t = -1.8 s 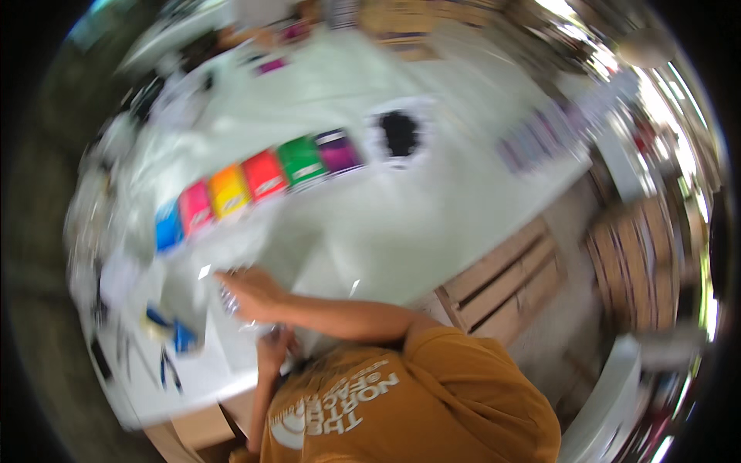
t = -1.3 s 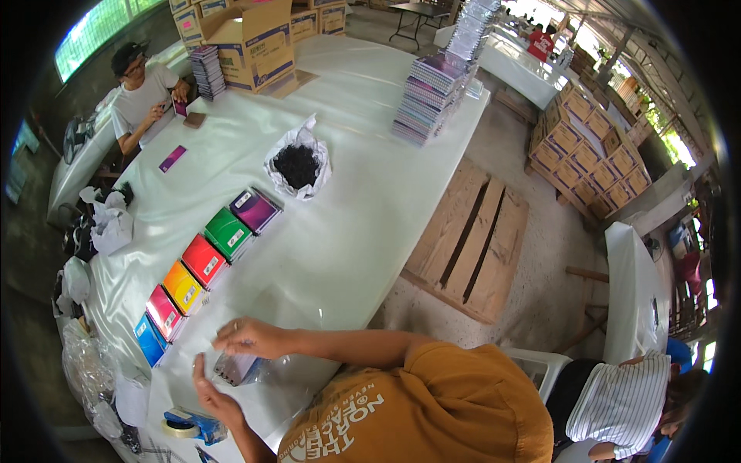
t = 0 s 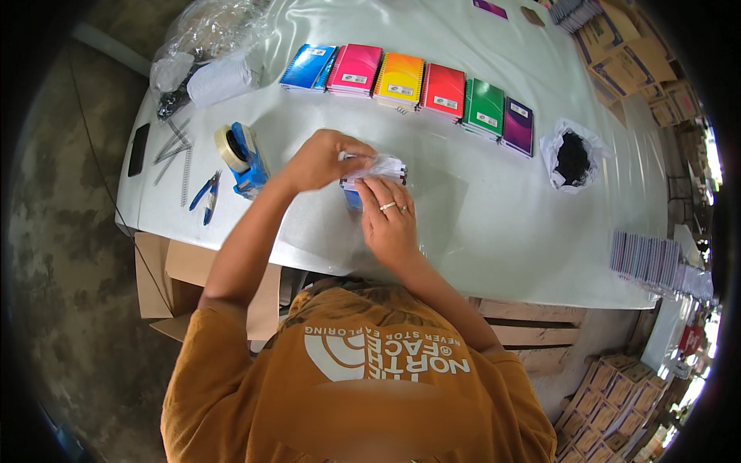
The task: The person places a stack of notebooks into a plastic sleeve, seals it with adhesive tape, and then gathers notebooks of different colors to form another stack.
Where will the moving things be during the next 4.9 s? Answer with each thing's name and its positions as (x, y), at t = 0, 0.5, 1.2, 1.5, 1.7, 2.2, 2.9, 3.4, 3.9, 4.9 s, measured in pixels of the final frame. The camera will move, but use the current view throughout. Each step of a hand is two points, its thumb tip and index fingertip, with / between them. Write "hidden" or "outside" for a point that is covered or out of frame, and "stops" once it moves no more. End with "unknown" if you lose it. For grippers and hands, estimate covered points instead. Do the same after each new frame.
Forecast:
left hand: (358, 146)/(366, 121) (370, 178)/(368, 148) (362, 179)/(361, 154) (364, 166)/(382, 144) (382, 171)/(383, 161) (309, 202)/(307, 183) (259, 206)/(265, 210) (360, 199)/(360, 224) (261, 169)/(239, 169) (379, 193)/(378, 219)
right hand: (367, 206)/(361, 184) (371, 198)/(364, 177) (373, 204)/(362, 174) (372, 202)/(364, 173) (371, 206)/(365, 182) (380, 199)/(379, 180) (380, 197)/(371, 191) (380, 204)/(368, 191) (384, 205)/(375, 173) (389, 198)/(377, 168)

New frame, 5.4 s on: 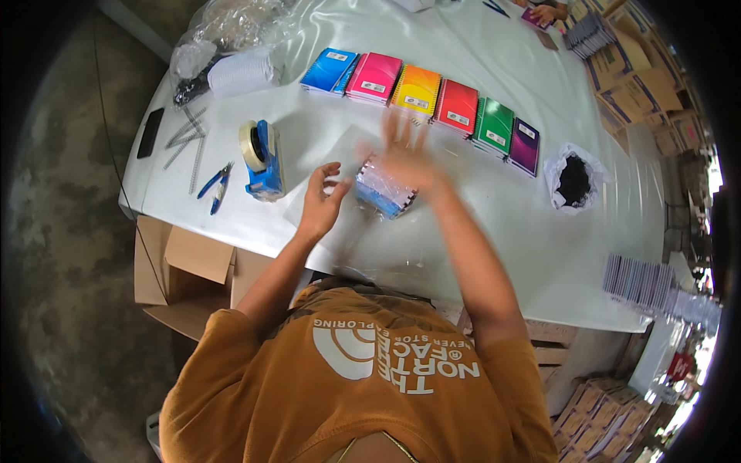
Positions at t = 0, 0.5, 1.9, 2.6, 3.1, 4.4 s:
plastic-wrapped notebook bundle: (386, 188) (429, 217) (676, 269) hidden hidden hidden
stack of multicolored spiral notebooks: hidden hidden hidden (528, 174) (501, 186) (470, 175)
green spiral notebook: (493, 125) (493, 125) (493, 125) (493, 125) (515, 123) hidden
left hand: (345, 184)/(334, 166) (429, 226)/(411, 187) (509, 169)/(518, 152) (520, 162)/(527, 146) (501, 146)/(515, 135) (439, 160)/(450, 139)
right hand: (352, 159)/(391, 108) (419, 264)/(476, 244) (675, 249)/(688, 254) (534, 176)/(525, 168) (518, 185)/(502, 177) (481, 172)/(469, 165)

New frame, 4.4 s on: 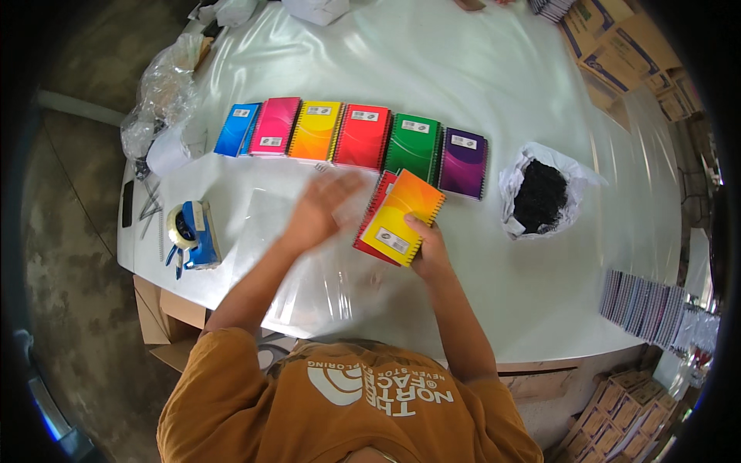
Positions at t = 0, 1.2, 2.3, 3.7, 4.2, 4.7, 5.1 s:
stack of multicolored spiral notebooks: (399, 218) (371, 251) (349, 255) (333, 271) (325, 258) (311, 277) (313, 284)
blue spiral notebook: (236, 128) (236, 128) (236, 128) (231, 132) (242, 114) (305, 285) (307, 276)
left hand: (352, 210)/(358, 185) (319, 201)/(346, 184) (355, 273)/(342, 230) (252, 145)/(235, 132) (227, 118)/(225, 108) (289, 281)/(260, 240) (310, 298)/(309, 254)
right hand: (409, 214)/(402, 202) (386, 238)/(369, 233) (340, 279)/(359, 230) (345, 273)/(346, 251) (331, 250)/(338, 239) (314, 285)/(337, 242) (305, 314)/(333, 254)

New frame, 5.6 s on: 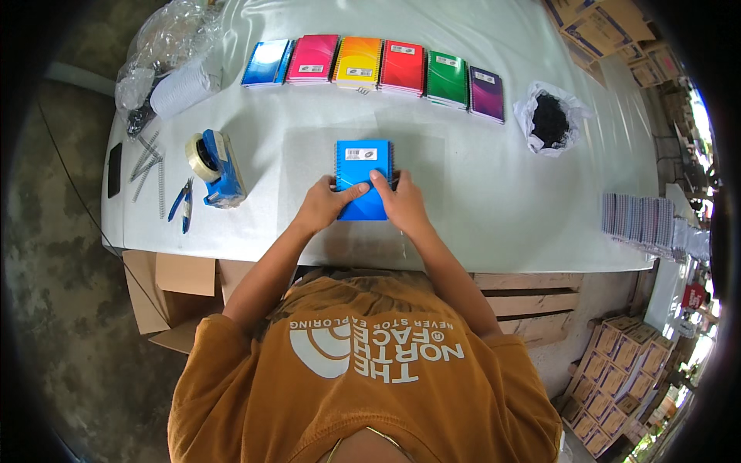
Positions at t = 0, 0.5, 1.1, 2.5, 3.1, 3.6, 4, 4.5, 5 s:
stack of multicolored spiral notebooks: (364, 179) (364, 180) (364, 180) (373, 184) (370, 184) (372, 181) (371, 182) (370, 180) (365, 162)
clear plastic wrapping sheet: (364, 197) (364, 197) (364, 194) (377, 190) (377, 188) (377, 180) (378, 181) (376, 187) (366, 165)
left hand: (362, 188)/(341, 186) (349, 173)/(320, 172) (320, 190)/(312, 192) (341, 86)/(332, 64) (379, 203)/(370, 161) (210, 181)/(221, 191) (200, 217)/(202, 217) (339, 179)/(311, 167) (352, 172)/(334, 143)
right hand: (371, 174)/(394, 180) (398, 179)/(409, 175) (421, 195)/(435, 186) (377, 196)/(387, 201) (377, 197)/(384, 203) (389, 202)/(390, 206) (385, 205)/(373, 161) (374, 198)/(390, 138) (375, 154)/(382, 133)

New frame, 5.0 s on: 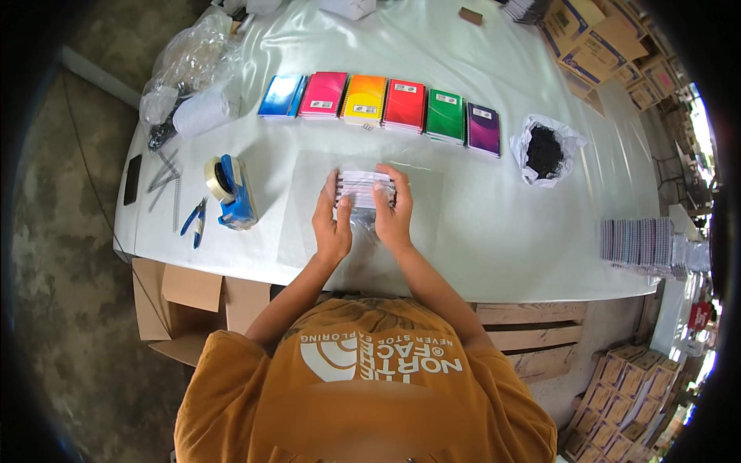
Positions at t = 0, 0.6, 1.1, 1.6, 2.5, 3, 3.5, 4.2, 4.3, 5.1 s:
stack of multicolored spiral notebooks: (365, 192) (362, 191) (367, 193) (363, 195) (363, 194) (359, 197) (348, 196) stops
clear plastic wrapping sheet: (365, 194) (362, 188) (367, 193) (363, 197) (363, 196) (360, 199) (346, 187) (349, 195) (348, 193) (354, 191)
left hand: (353, 200)/(337, 173) (353, 175)/(338, 134) (363, 192)/(367, 180) (216, 201)/(222, 206) (361, 201)/(361, 223) (383, 249)/(375, 253) (326, 187)/(325, 163) (297, 195)/(281, 155) (337, 213)/(316, 184) (345, 192)/(348, 182)
right hand: (374, 185)/(381, 165) (366, 214)/(358, 193) (371, 207)/(369, 189) (369, 208)/(374, 188) (371, 211)/(373, 189) (353, 205)/(352, 159) (360, 213)/(362, 159) (342, 207)/(364, 168) (354, 190)/(362, 172) (360, 213)/(352, 194)

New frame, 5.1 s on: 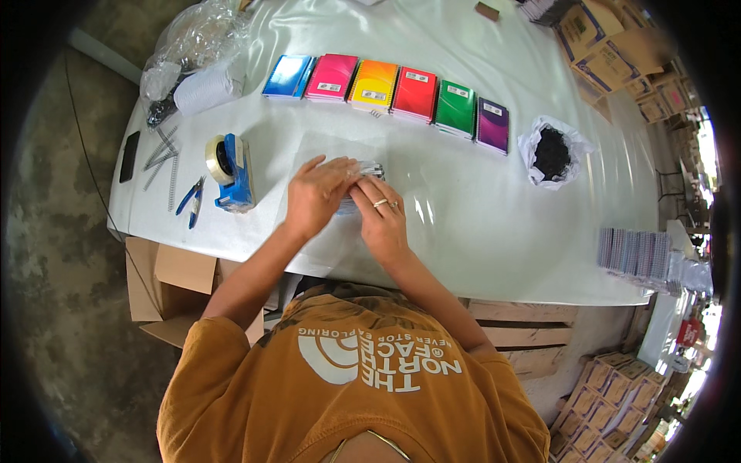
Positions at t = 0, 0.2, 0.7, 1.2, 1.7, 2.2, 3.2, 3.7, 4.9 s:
stack of multicolored spiral notebooks: (357, 183) (346, 186) (350, 186) (354, 184) (345, 184) (428, 194) (688, 275) hidden hidden
clear plastic wrapping sheet: (359, 179) (348, 184) (350, 186) (354, 184) (345, 184) (428, 194) (688, 275) hidden hidden
purple spiral notebook: (492, 125) (492, 125) (492, 125) (492, 125) (492, 125) (492, 125) (492, 125) (488, 120) (481, 169)
green spiral notebook: (455, 109) (455, 109) (455, 109) (455, 109) (455, 109) (455, 109) (455, 109) (455, 109) (489, 101)
left hand: (349, 180)/(354, 170) (346, 198)/(355, 184) (221, 185)/(229, 196) (209, 188)/(219, 192) (340, 203)/(329, 227) (381, 214)/(410, 169) (507, 156)/(521, 132) (480, 129)/(479, 123) (469, 104)/(473, 96)
right hand: (364, 202)/(358, 183) (363, 198)/(374, 174) (360, 199)/(361, 178) (363, 198)/(362, 177) (357, 206)/(346, 178) (455, 224)/(477, 175) (686, 255)/(694, 264) (628, 191)/(627, 179) (505, 160)/(479, 156)

